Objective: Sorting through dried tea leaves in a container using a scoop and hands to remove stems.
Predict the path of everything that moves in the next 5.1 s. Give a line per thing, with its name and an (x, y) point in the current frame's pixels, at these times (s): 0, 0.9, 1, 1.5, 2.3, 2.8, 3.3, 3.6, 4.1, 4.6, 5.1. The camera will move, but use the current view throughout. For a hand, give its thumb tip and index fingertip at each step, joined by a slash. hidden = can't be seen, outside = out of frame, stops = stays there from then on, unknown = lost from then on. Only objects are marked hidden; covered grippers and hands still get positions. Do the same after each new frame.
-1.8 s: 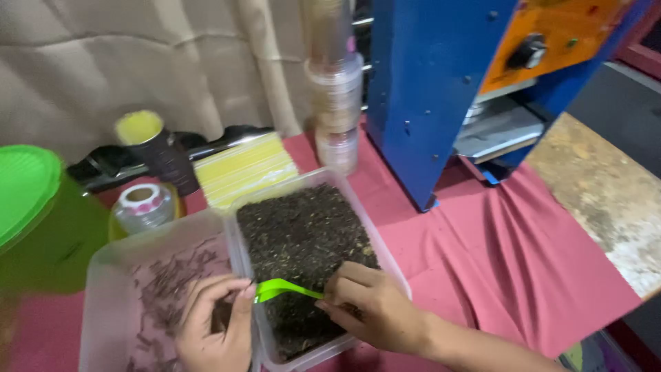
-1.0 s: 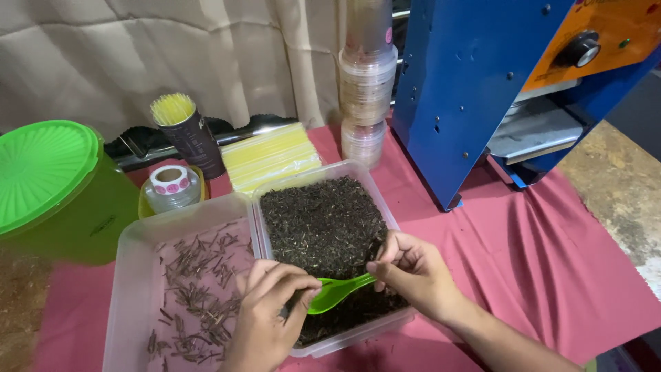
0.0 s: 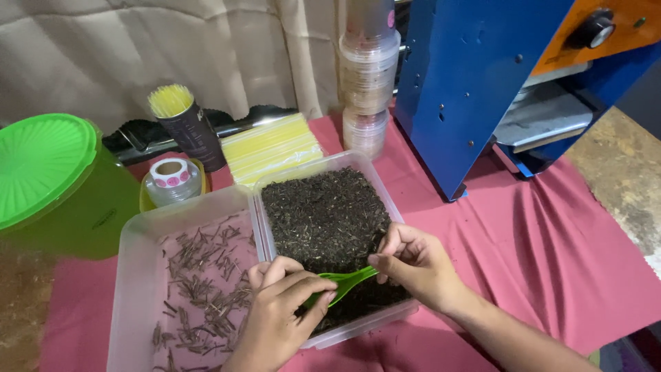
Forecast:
green plastic scoop spoon: (345, 281) (347, 275) (346, 278) (334, 288) (315, 273) (314, 270) (319, 270) (310, 278) (329, 248) (327, 249) (316, 252)
left hand: (334, 295)/(335, 287) (336, 299)/(332, 275) (346, 311)/(335, 263) (346, 309)/(333, 278) (329, 291)/(311, 272) (326, 287)/(308, 271) (329, 286)/(313, 268) (333, 288)/(321, 264) (341, 266)/(324, 243) (337, 267)/(321, 241) (326, 269)/(322, 245)
right hand: (370, 258)/(390, 263) (383, 251)/(402, 259) (382, 254)/(402, 259) (374, 267)/(389, 269) (366, 258)/(372, 257) (362, 252)/(375, 255) (354, 264)/(360, 267) (304, 257)/(317, 260) (320, 183)/(300, 196) (359, 109)/(331, 143) (356, 159)/(323, 192)

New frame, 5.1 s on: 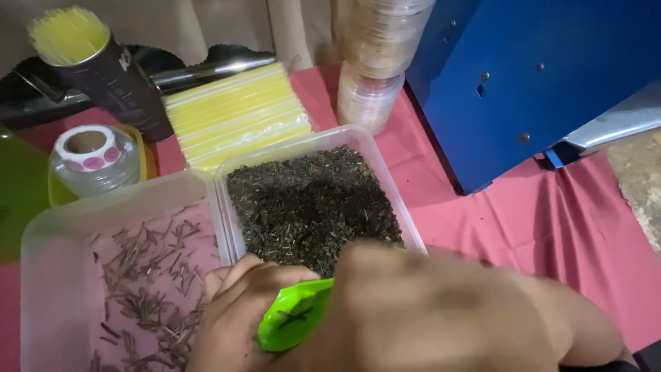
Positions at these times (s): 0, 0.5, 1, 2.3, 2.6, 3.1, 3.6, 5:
green plastic scoop spoon: (310, 303) (303, 277) (309, 274) (319, 281) (322, 287) (311, 306) (309, 291) (308, 293)
left hand: (326, 334)/(318, 289) (318, 310)/(296, 279) (319, 300)/(297, 275) (328, 306)/(311, 282) (334, 316)/(312, 284) (340, 321)/(316, 287) (324, 321)/(305, 289) (320, 328)/(301, 291)
right hand: (450, 294)/(346, 299) (410, 339)/(401, 336) (383, 334)/(387, 335) (391, 318)/(407, 326) (385, 328)/(383, 332) (330, 330)/(319, 316) (440, 211)/(431, 204) (395, 243)/(391, 240)

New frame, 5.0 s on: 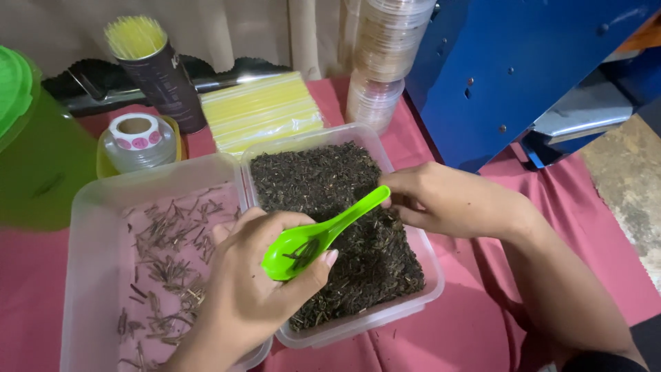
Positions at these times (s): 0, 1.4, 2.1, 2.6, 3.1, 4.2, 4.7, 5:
green plastic scoop spoon: (321, 236) (274, 220) (286, 225) (295, 230) (319, 256) (290, 226) (292, 226) (305, 230)
left hand: (331, 261)/(315, 237) (291, 244)/(272, 220) (301, 251)/(284, 228) (309, 254)/(292, 233) (329, 277)/(326, 261) (305, 252)/(286, 226) (306, 253)/(287, 226) (318, 255)/(300, 238)
right hand: (393, 212)/(389, 209) (397, 203)/(397, 206) (401, 231)/(403, 232) (395, 221)/(399, 224) (346, 276)/(342, 266) (359, 228)/(376, 222) (367, 218)/(370, 215) (389, 196)/(386, 200)

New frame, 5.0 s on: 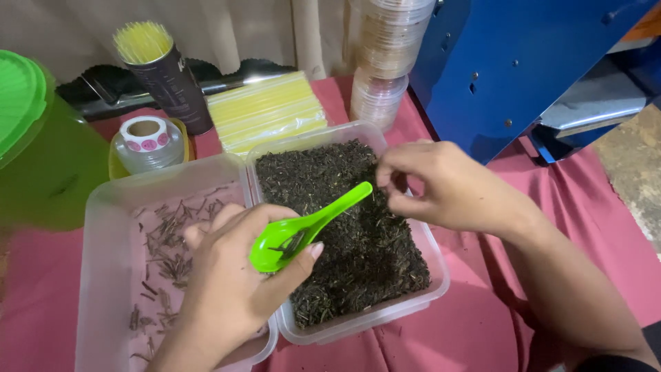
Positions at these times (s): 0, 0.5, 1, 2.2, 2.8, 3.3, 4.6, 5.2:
green plastic scoop spoon: (307, 227) (332, 266) (323, 234) (319, 232) (315, 229) (364, 286) (327, 237) (351, 251)
left hand: (320, 252)/(303, 235) (357, 282)/(343, 256) (337, 259)/(317, 236) (330, 257)/(311, 236) (328, 253)/(308, 229) (384, 304)/(358, 283) (337, 262)/(320, 239) (355, 273)/(337, 246)
right hand: (391, 193)/(388, 197) (345, 269)/(343, 260) (383, 169)/(380, 166) (372, 210)/(385, 211) (401, 195)/(409, 202) (376, 297)/(405, 284) (387, 200)/(390, 206) (389, 191)/(386, 196)

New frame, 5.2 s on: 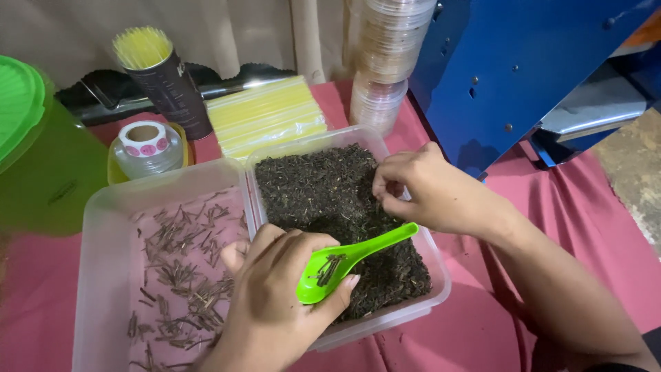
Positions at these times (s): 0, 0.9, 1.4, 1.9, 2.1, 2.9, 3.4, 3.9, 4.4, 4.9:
green plastic scoop spoon: (349, 257) (340, 267) (348, 268) (352, 264) (353, 264) (355, 268) (349, 275) (352, 281) (360, 281) (357, 268)
left hand: (354, 279)/(335, 252) (357, 281)/(341, 258) (360, 286)/(345, 248) (346, 279)/(347, 250) (343, 281)/(346, 248) (345, 292)/(349, 247) (328, 302)/(348, 260) (337, 306)/(351, 267) (336, 306)/(352, 272) (342, 277)/(348, 271)
right hand: (387, 195)/(385, 201) (363, 259)/(357, 244) (376, 245)/(358, 237) (380, 243)/(362, 236) (380, 242)/(363, 236) (384, 292)/(359, 272) (377, 314)/(351, 289) (379, 316)/(373, 297) (385, 306)/(402, 304) (382, 286)/(379, 280)

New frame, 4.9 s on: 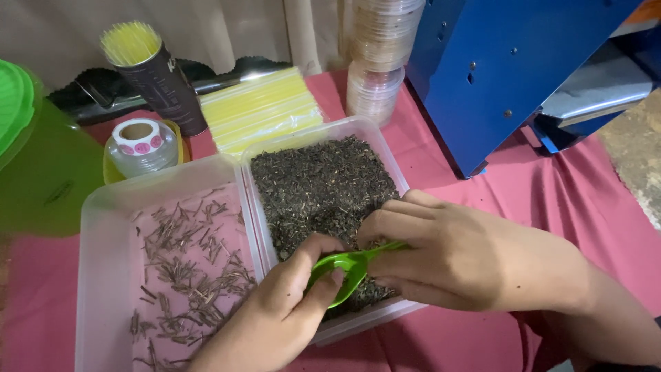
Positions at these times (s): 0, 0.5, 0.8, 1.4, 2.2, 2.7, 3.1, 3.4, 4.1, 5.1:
green plastic scoop spoon: (355, 263) (367, 263) (355, 260) (218, 204) (233, 212) (246, 205) (245, 194) (244, 195) (291, 230) (302, 221)
left hand: (340, 273)/(347, 266) (352, 287)/(359, 259) (327, 281)/(341, 263) (195, 219)/(207, 203) (223, 209)/(233, 205) (227, 207)/(244, 208) (229, 202)/(239, 200) (230, 203)/(242, 203) (268, 225)/(296, 238) (289, 238)/(301, 224)
right hand: (379, 282)/(376, 276) (425, 251)/(403, 224) (434, 230)/(413, 193) (381, 181)/(371, 168) (346, 199)/(335, 195) (334, 211)/(330, 207) (337, 209)/(337, 205) (333, 213)/(331, 210) (313, 231)/(309, 237) (311, 226)/(304, 210)

